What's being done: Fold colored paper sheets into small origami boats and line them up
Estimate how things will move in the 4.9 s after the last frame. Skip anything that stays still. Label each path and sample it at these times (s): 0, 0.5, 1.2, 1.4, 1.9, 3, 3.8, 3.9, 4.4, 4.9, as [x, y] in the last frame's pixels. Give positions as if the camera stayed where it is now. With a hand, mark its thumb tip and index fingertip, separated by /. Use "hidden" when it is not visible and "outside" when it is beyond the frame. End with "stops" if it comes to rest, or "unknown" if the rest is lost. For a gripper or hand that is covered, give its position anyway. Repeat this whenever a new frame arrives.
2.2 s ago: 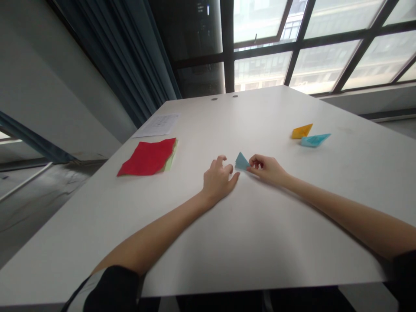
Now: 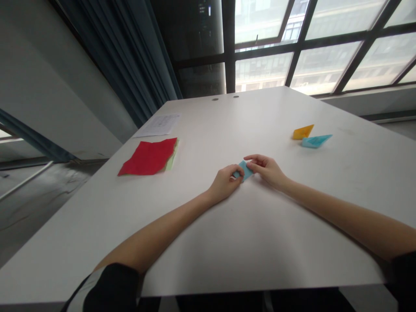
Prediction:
light blue origami boat: [244, 171] [245, 173] [243, 174] [242, 174] [241, 178] [245, 160] [242, 176] [242, 177] [245, 175] [246, 175]
left hand: [240, 179]/[243, 178] [243, 177]/[242, 168] [240, 169]/[242, 168] [240, 169]/[241, 168] [241, 169]/[240, 169] [240, 166]/[237, 159] [246, 172]/[237, 163] [247, 173]/[237, 164] [248, 174]/[243, 173] [247, 172]/[242, 176]
right hand: [247, 165]/[244, 161] [246, 166]/[245, 167] [245, 167]/[243, 166] [244, 168]/[241, 167] [244, 169]/[244, 169] [252, 158]/[251, 159] [247, 163]/[247, 160] [247, 163]/[246, 161] [245, 165]/[245, 164] [248, 160]/[249, 163]

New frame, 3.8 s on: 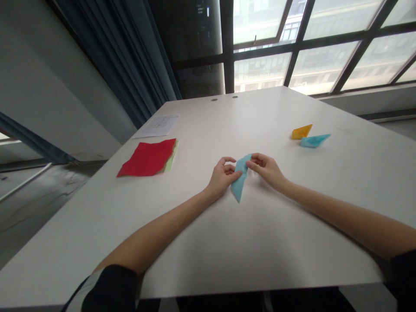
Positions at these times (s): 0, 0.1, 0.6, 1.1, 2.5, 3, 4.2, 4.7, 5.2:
light blue origami boat: [240, 176] [241, 178] [244, 175] [245, 175] [236, 170] [240, 167] [247, 176] [249, 178] [249, 178]
left hand: [244, 172]/[235, 163] [246, 174]/[236, 165] [246, 174]/[242, 173] [246, 173]/[241, 177] [234, 162]/[231, 164] [237, 164]/[232, 164] [238, 174]/[243, 171] [244, 179]/[246, 172] [245, 180]/[245, 172]
right hand: [246, 163]/[246, 160] [245, 164]/[245, 162] [244, 165]/[244, 164] [247, 161]/[247, 163] [242, 171]/[243, 172] [245, 166]/[246, 166] [251, 173]/[249, 174] [251, 183]/[247, 176] [250, 176]/[249, 175]

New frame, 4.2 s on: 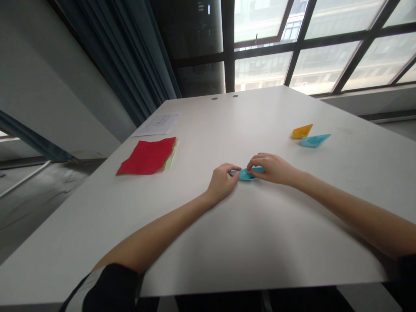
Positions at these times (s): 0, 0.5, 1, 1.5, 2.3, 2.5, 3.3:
light blue origami boat: [247, 174] [249, 176] [249, 177] [251, 176] [310, 150] [321, 151] [328, 150]
left hand: [238, 173]/[243, 170] [244, 178]/[246, 171] stops
right hand: [251, 172]/[249, 173] [251, 182]/[248, 175] [250, 174]/[249, 173] [253, 173]/[251, 175] [314, 146]/[315, 148] [325, 146]/[325, 147] [321, 136]/[319, 135]

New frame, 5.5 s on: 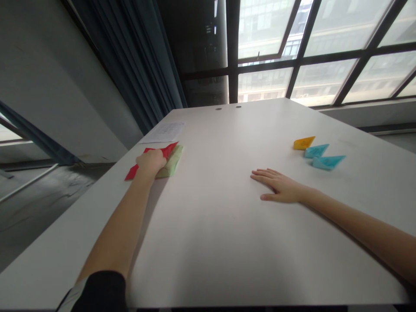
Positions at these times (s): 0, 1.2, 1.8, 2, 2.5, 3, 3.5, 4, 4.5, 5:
red paper sheet: hidden [241, 179] [251, 179] [251, 177] [251, 177] [251, 174] [251, 183] [252, 188] [253, 185] [250, 182]

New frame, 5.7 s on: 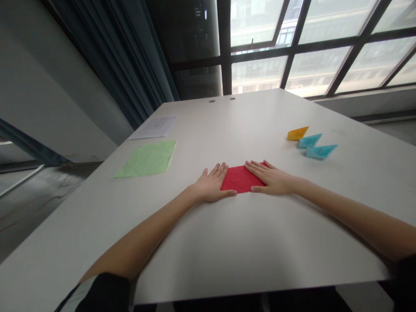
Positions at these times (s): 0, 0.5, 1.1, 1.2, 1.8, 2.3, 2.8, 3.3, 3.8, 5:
red paper sheet: [240, 179] [241, 180] [240, 179] [240, 179] [240, 178] [244, 178] [246, 172] [242, 182] [242, 182] [242, 168]
left hand: [236, 192]/[229, 167] [226, 197]/[219, 168] [226, 197]/[220, 168] unknown
right hand: [252, 190]/[244, 165] [262, 194]/[249, 164] [261, 190]/[253, 182] [261, 190]/[255, 183] [257, 183]/[257, 185] [260, 164]/[261, 168] [263, 151]/[265, 158] [261, 161]/[264, 164] [259, 175]/[257, 158] [262, 165]/[259, 154]

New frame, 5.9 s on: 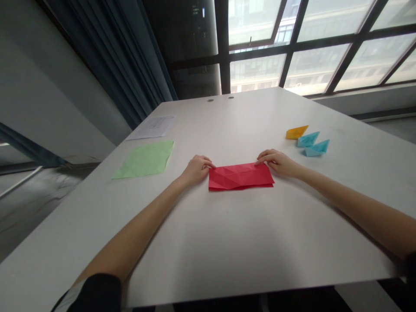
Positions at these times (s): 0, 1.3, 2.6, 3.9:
left hand: [206, 168]/[215, 169] [234, 190]/[228, 166] [214, 198]/[218, 166] [211, 167]/[210, 163]
right hand: [268, 162]/[255, 166] [250, 189]/[245, 164] [257, 181]/[250, 182] [262, 162]/[263, 160]

